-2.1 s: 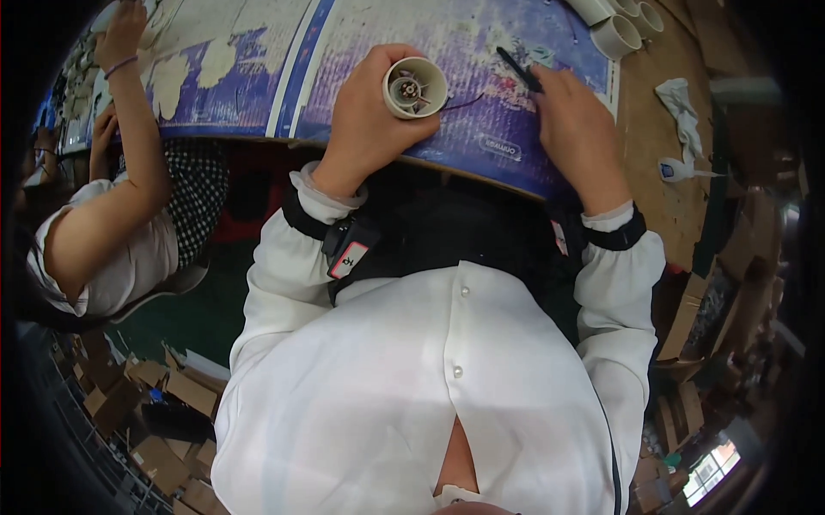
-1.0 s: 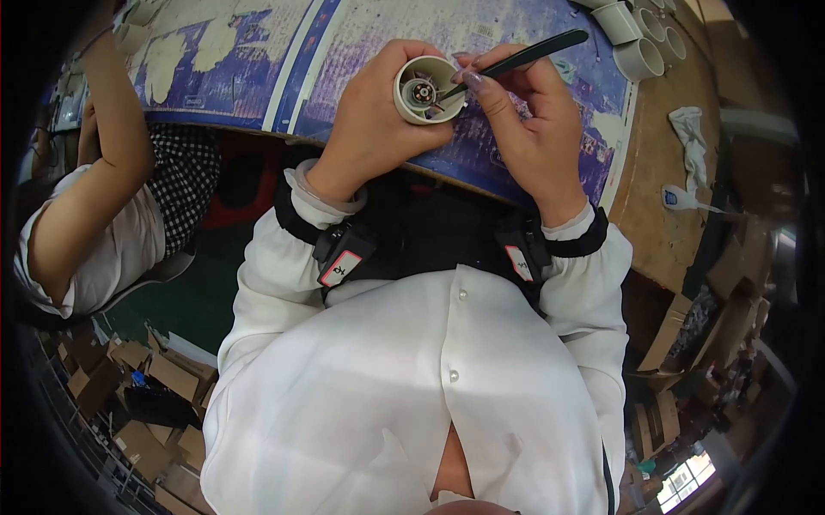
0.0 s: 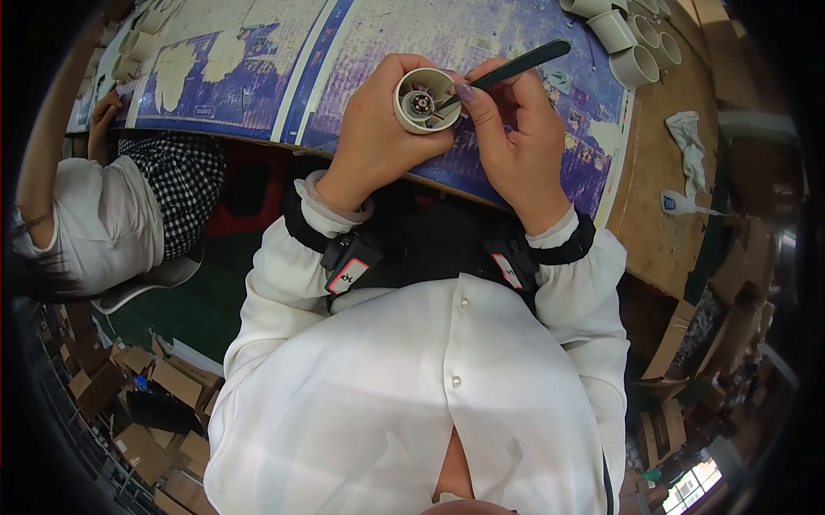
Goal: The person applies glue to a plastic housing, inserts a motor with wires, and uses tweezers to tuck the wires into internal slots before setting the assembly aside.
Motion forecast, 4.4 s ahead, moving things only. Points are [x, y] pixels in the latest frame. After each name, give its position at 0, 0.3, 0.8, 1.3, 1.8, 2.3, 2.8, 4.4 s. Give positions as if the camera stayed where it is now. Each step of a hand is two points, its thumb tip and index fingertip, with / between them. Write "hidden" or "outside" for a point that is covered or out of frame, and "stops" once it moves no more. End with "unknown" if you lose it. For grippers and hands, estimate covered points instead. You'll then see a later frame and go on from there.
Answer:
cream plastic motor housing: [427, 100] [429, 104] [414, 96] [386, 80] [402, 97] [411, 95] [423, 102] [423, 101]
dark tweezers: [505, 72] [504, 70] [583, 84] [469, 132] [485, 141] [464, 155] [579, 115] [505, 78]
left hand: [448, 127]/[431, 70] [448, 126]/[429, 73] [442, 122]/[421, 69] [421, 105]/[408, 56] [431, 119]/[411, 67] [446, 119]/[420, 66] [438, 121]/[425, 72] [441, 124]/[429, 74]
right hand: [462, 90]/[471, 71] [465, 88]/[474, 72] [518, 90]/[530, 68] [467, 132]/[465, 119] [480, 143]/[477, 120] [476, 140]/[464, 124] [544, 108]/[533, 98] [464, 92]/[465, 81]

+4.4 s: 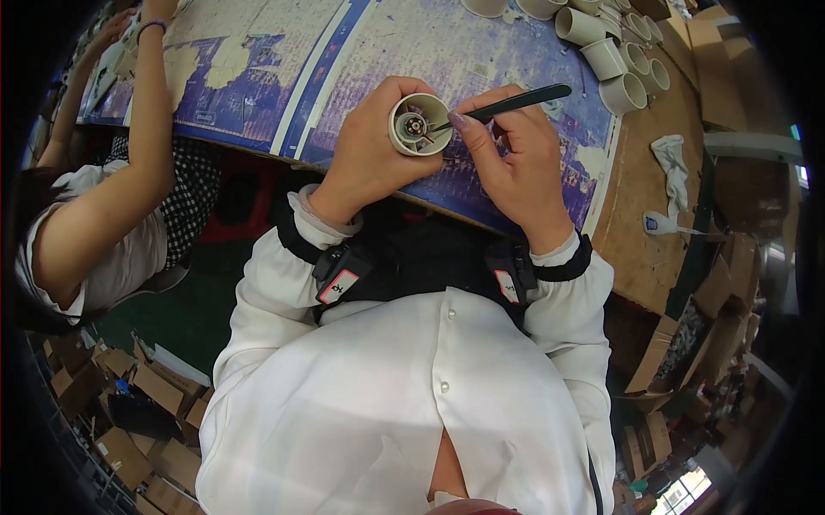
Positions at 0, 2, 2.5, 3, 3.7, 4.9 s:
dark tweezers: [500, 108] [494, 116] [496, 114] [496, 120] [502, 122] [496, 133]
right hand: [460, 119]/[462, 109] [449, 126]/[453, 120] [450, 125]/[455, 119] [453, 126]/[456, 121] [454, 126]/[457, 118] [447, 132]/[449, 123]

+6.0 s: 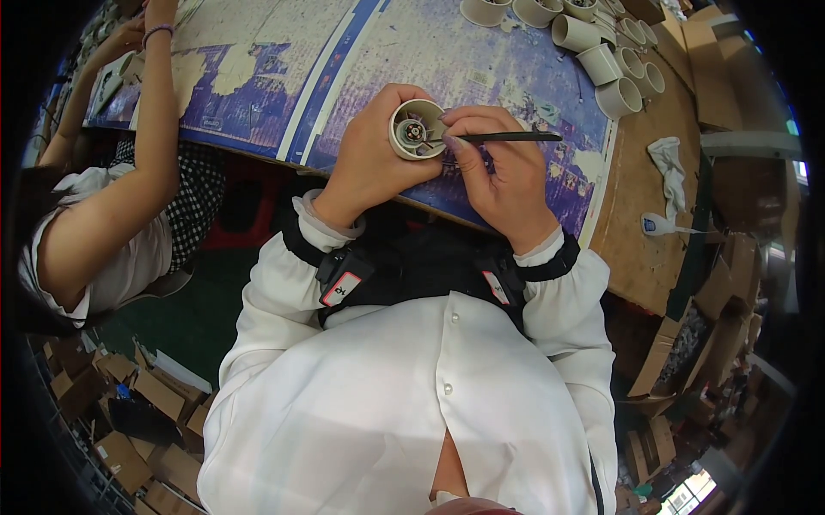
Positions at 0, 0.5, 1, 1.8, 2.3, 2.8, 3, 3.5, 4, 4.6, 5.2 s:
cream plastic motor housing: hidden [418, 129] [419, 130] [421, 131] [420, 131] [421, 130] [420, 129] [420, 129] [420, 129] [400, 120] [402, 118]
dark tweezers: [496, 138] [495, 138] [500, 138] [498, 132] [494, 133] [494, 133] [492, 132] [490, 133] [486, 134] [550, 156] [555, 159]
right hand: [451, 140]/[452, 129] [452, 142]/[451, 131] [454, 138]/[453, 127] [455, 136]/[453, 126] [453, 137]/[451, 130] [454, 136]/[452, 128] [452, 138]/[451, 128] [451, 137]/[448, 129] [449, 139]/[446, 131] [569, 189]/[573, 186] [632, 215]/[641, 208]

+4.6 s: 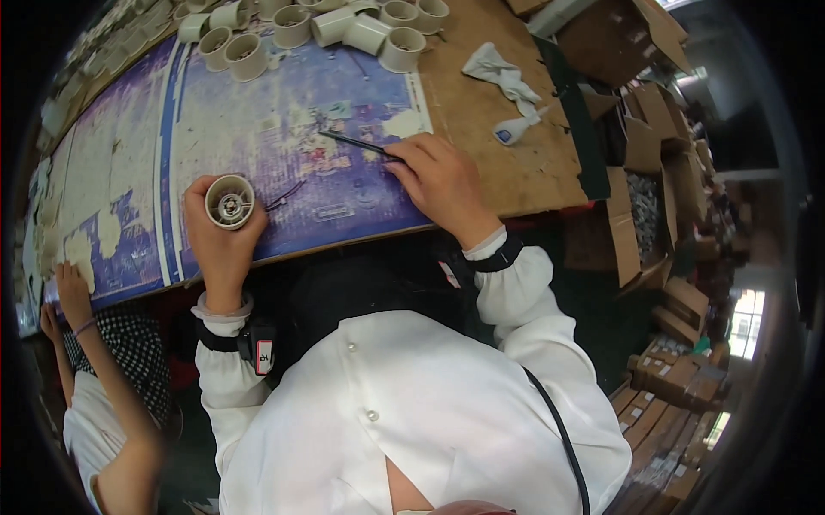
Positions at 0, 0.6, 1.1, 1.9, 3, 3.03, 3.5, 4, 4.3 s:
small glue bottle: [513, 130] [505, 130] [372, 206] [353, 212] [357, 212] stops
left hand: [254, 204]/[222, 181] [258, 202]/[223, 185] [257, 216]/[219, 192] [259, 214]/[221, 194] [264, 216]/[228, 192] stops
right hand: [400, 161]/[400, 156] [489, 139]/[495, 127] [380, 218]/[374, 196] [367, 218]/[359, 199] [372, 218]/[365, 199] [372, 218]/[365, 199] [375, 213]/[366, 194] [382, 210]/[370, 192] [382, 211]/[371, 195]

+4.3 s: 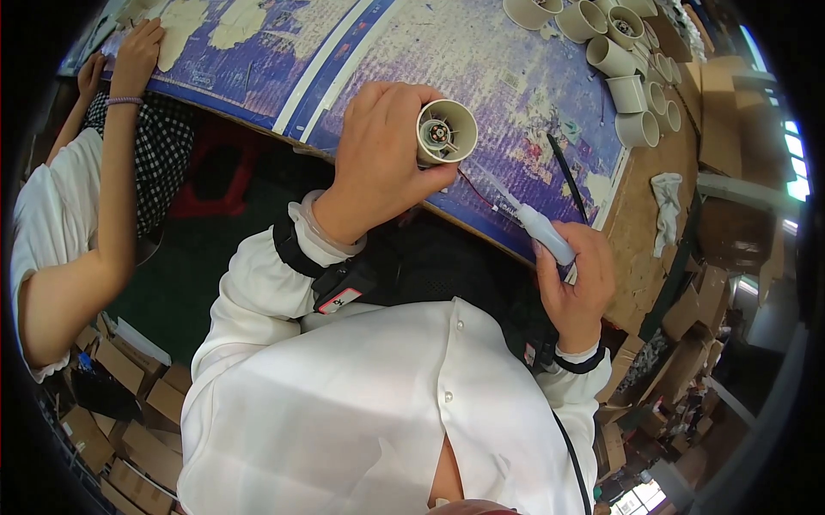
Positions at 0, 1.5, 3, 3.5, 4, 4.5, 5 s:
cream plastic motor housing: [446, 131] hidden [234, 9] [243, 6] stops
small glue bottle: [544, 233] [546, 235] [643, 216] [653, 230] stops
cream plastic motor housing: hidden hidden [538, 3] [538, 3] [538, 3] [538, 3] [460, 44]
cream plastic motor housing: hidden hidden outside outside outside [542, 65] [542, 65]
cream plastic motor housing: hidden hidden [581, 19] [581, 19] [581, 19] [581, 19] [573, 101]
cream plastic motor housing: hidden hidden outside outside outside outside [537, 3]
cream plastic motor housing: hidden hidden outside outside outside [553, 6] [547, 19]
right hand: [546, 243]/[557, 229] [547, 245]/[562, 230] [631, 217]/[639, 210] [626, 243]/[657, 245] [600, 239]/[611, 230] [595, 222]/[613, 206] [555, 98]/[589, 55]

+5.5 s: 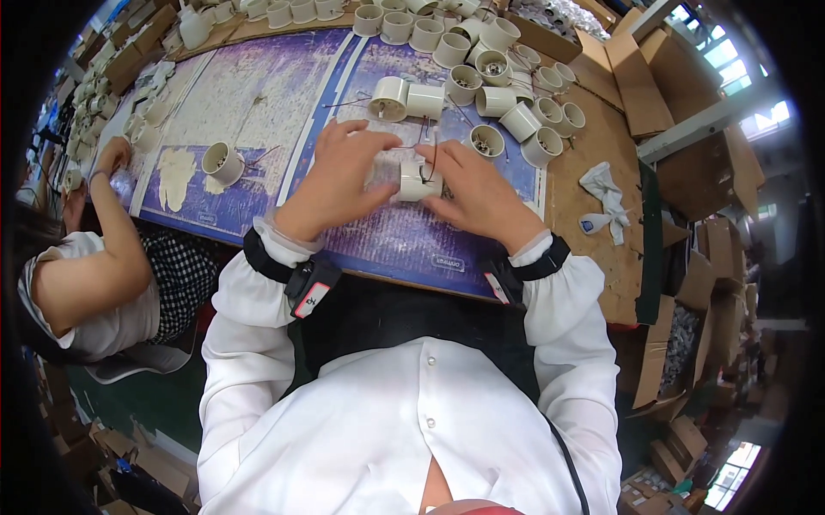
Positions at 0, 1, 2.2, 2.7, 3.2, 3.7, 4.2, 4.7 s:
cream plastic motor housing: [382, 173] [350, 164] [349, 172] [349, 170] [383, 149] stops
cream plastic motor housing: [420, 180] [409, 184] [404, 201] [400, 210] [400, 210] [403, 220] stops
cream plastic motor housing: [425, 102] [439, 107] [452, 118] stops
left hand: [385, 186]/[393, 143] [368, 134]/[363, 87] [363, 188]/[348, 139] [353, 183]/[335, 155] [406, 216]/[381, 156] [410, 235]/[410, 192] [411, 241]/[408, 195] [411, 242]/[402, 193]
right hand: [432, 202]/[424, 150] [436, 120]/[425, 83] [406, 217]/[400, 167] [471, 231]/[469, 218] [433, 222]/[433, 206] [436, 230]/[434, 221] [433, 230]/[431, 219] [428, 234]/[425, 220]

